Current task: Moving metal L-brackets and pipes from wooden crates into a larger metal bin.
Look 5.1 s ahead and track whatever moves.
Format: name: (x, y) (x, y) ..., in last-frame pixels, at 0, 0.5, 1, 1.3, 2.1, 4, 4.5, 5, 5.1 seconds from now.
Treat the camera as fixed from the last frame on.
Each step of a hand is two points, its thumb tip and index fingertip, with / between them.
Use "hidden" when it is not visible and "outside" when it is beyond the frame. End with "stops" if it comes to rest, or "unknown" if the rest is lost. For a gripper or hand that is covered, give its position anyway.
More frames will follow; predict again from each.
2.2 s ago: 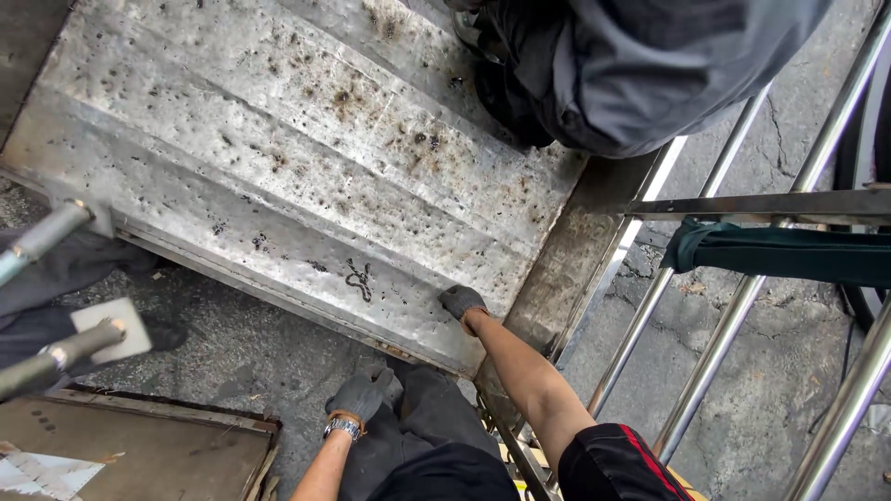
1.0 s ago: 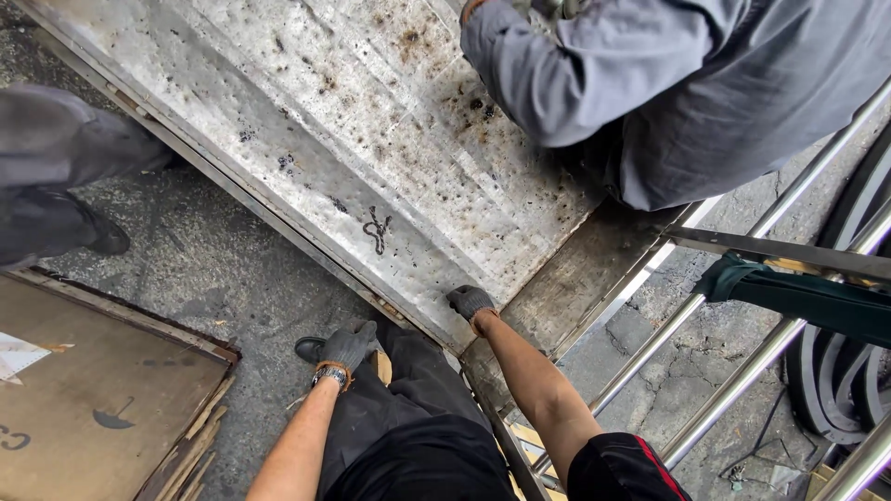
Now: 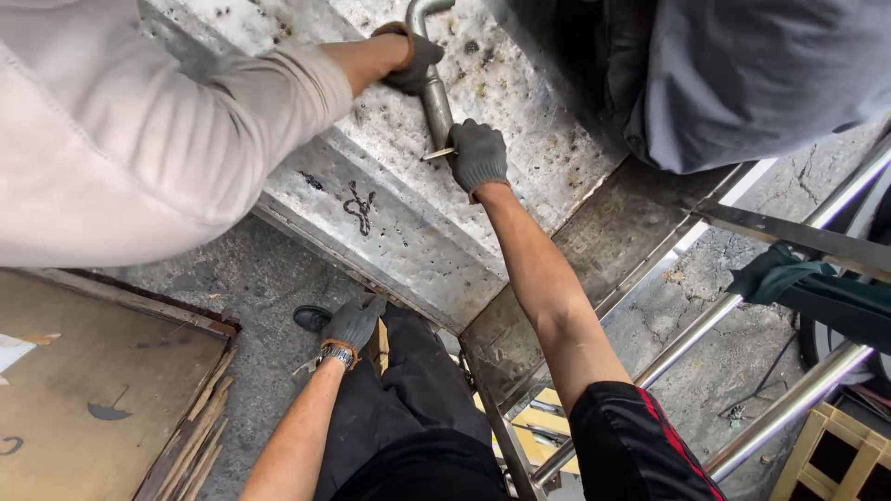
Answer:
L-shaped metal bolt with square plate: hidden hidden hidden hidden (395, 67) outside hidden hidden hidden
left hand: (382, 302)/(381, 305) (386, 288)/(380, 288) (384, 294)/(380, 297) (383, 273)/(378, 273) (347, 180)/(329, 176) outside outside (285, 397)/(284, 380) (303, 380)/(300, 364)
right hand: (446, 157)/(451, 143) (474, 182)/(486, 164) (480, 186)/(491, 178) (494, 177)/(501, 179) (374, 161)/(398, 154) outside (277, 431)/(288, 414) (408, 323)/(419, 323) (400, 309)/(409, 308)

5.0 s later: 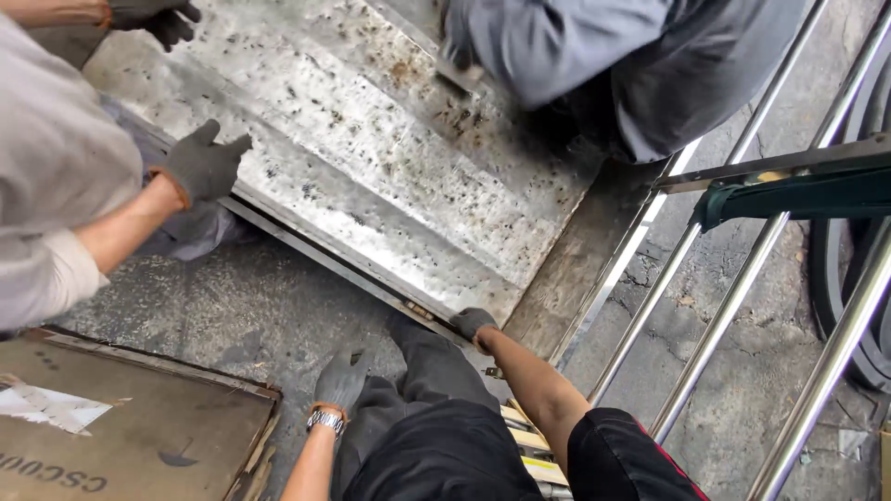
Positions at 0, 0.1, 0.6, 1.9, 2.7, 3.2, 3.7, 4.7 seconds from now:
L-shaped metal bolt with square plate: hidden hidden hidden (514, 30) (514, 30) (514, 30) (514, 30) (325, 345)
L-shaped metal bolt with square plate: hidden hidden hidden hidden hidden outside outside (368, 214)
left hand: (370, 353)/(365, 348) (384, 336)/(377, 332) (381, 326)/(374, 326) (405, 313)/(396, 316) (409, 315)/(401, 319) (410, 317)/(402, 323) (415, 309)/(409, 315) (374, 358)/(357, 358)
right hand: (451, 318)/(459, 321) (444, 303)/(450, 306) (454, 279)/(456, 286) (472, 257)/(473, 264) (470, 258)/(472, 265) (469, 257)/(471, 263) (487, 223)/(489, 228) (446, 257)/(433, 232)

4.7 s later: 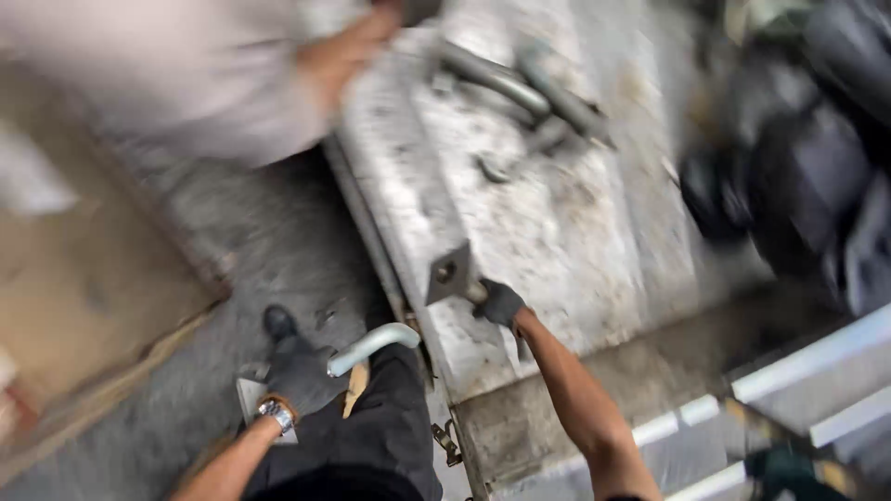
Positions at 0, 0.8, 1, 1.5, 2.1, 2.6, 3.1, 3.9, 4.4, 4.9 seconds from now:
L-shaped metal bolt with square plate: (327, 370) outside outside hidden hidden hidden hidden hidden hidden hidden
L-shaped metal bolt with square plate: (480, 294) outside hidden hidden hidden hidden hidden hidden hidden hidden
L-shaped metal bolt with square plate: (526, 150) (526, 150) (526, 150) (526, 150) (526, 150) (533, 195) (352, 286) outside hidden hidden
L-shaped metal bolt with square plate: hidden hidden hidden (591, 295) (557, 304) (537, 315) (441, 343) outside hidden hidden
left hand: (350, 374)/(332, 359) outside outside (150, 430)/(166, 415) (506, 214)/(508, 183) (512, 225)/(502, 208) (363, 312)/(353, 323) outside outside/(63, 475) (405, 355)/(403, 349)
right hand: (474, 314)/(477, 280) outside outside (373, 369)/(388, 375) (533, 322)/(553, 318) (507, 324)/(517, 325) (442, 354)/(447, 365) outside (280, 387)/(296, 373) (502, 339)/(511, 345)

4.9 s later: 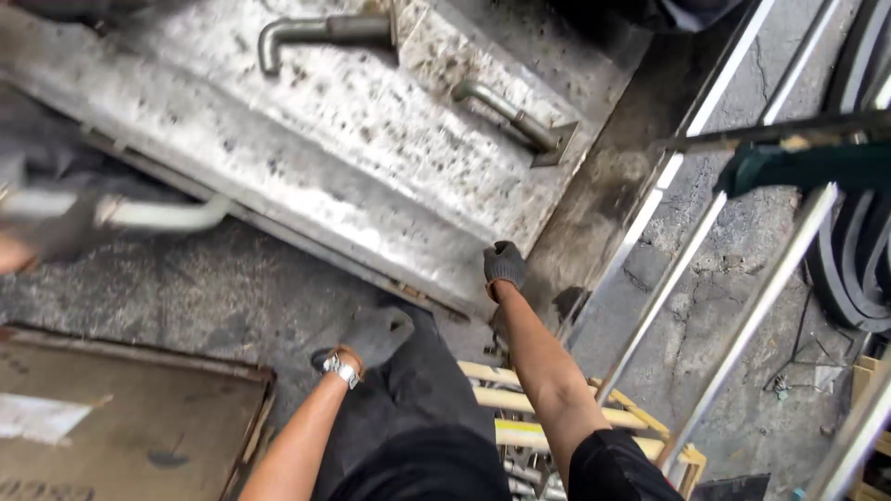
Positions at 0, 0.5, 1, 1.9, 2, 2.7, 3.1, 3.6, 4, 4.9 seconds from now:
L-shaped metal bolt with square plate: (331, 29) (351, 26) (353, 273) outside outside hidden hidden hidden hidden hidden
L-shaped metal bolt with square plate: (515, 117) (514, 121) (458, 239) outside outside hidden hidden hidden hidden hidden
left hand: (407, 322)/(404, 318) (359, 55)/(352, 33) (365, 281)/(361, 270) outside outside outside/(267, 500) (374, 313)/(366, 308) (415, 250)/(407, 254) (388, 257)/(384, 261) (462, 67)/(430, 65)
right hand: (486, 246)/(498, 245) (498, 127)/(514, 121) (445, 244)/(450, 249) outside outside (410, 331)/(422, 329) (454, 269)/(461, 272) (457, 213)/(460, 220) (457, 220)/(459, 226) (490, 184)/(513, 189)

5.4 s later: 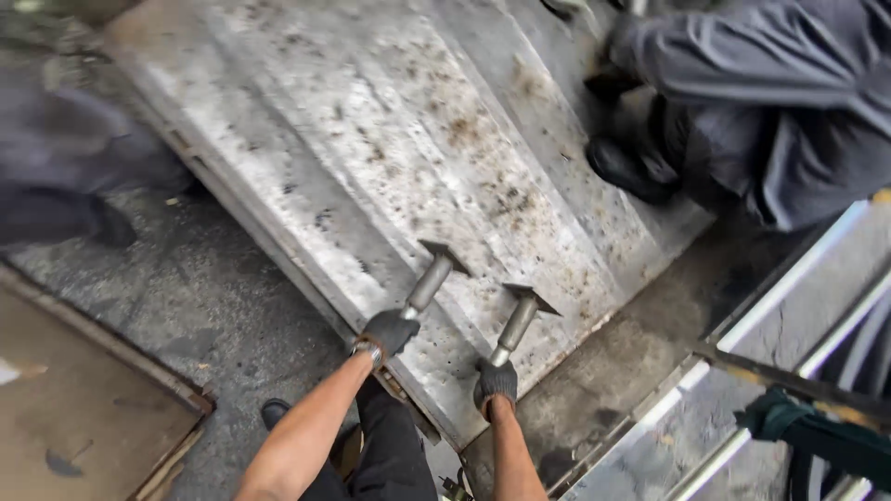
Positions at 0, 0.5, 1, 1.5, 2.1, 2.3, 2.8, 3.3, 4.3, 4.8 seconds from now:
L-shaped metal bolt with square plate: (422, 292) outside outside stops
L-shaped metal bolt with square plate: (510, 337) (300, 402) outside hidden hidden hidden hidden hidden hidden hidden
L-shaped metal bolt with square plate: hidden hidden hidden hidden hidden (469, 211) (469, 211) (473, 219) outside outside
L-shaped metal bolt with square plate: hidden hidden hidden hidden hidden (469, 349) (469, 349) (480, 348) outside outside
left hand: (415, 325)/(411, 331) outside outside outside outside outside (419, 316)/(410, 298) (479, 239)/(468, 230) outside outside
right hand: (482, 357)/(491, 363) (338, 438)/(342, 437) outside unknown

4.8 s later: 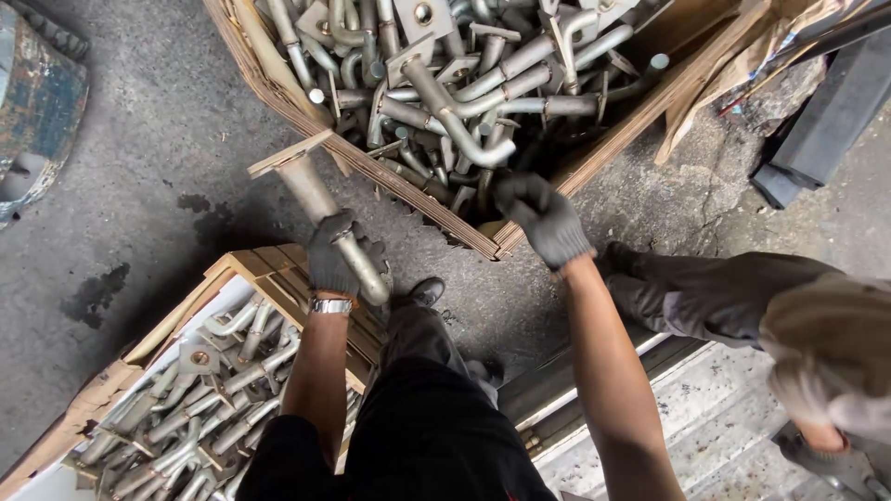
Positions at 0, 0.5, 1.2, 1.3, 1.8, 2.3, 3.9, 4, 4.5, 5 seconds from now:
L-shaped metal bolt with square plate: (331, 223) (344, 20) hidden hidden hidden hidden hidden hidden hidden hidden
L-shaped metal bolt with square plate: hidden hidden outside outside outside (631, 495) outside hidden hidden hidden
left hand: (343, 215)/(351, 214) outside (578, 467)/(566, 449) (590, 499)/(577, 481) outside outside/(625, 495) outside outside (587, 408)/(582, 405) (616, 492)/(603, 475)
right hand: (508, 210)/(507, 193) (551, 395)/(545, 388) (524, 479)/(515, 480) (533, 497)/(522, 492) outside/(562, 500) outside (531, 399)/(527, 396) (520, 422)/(517, 420) (522, 462)/(510, 461) (537, 497)/(526, 493)

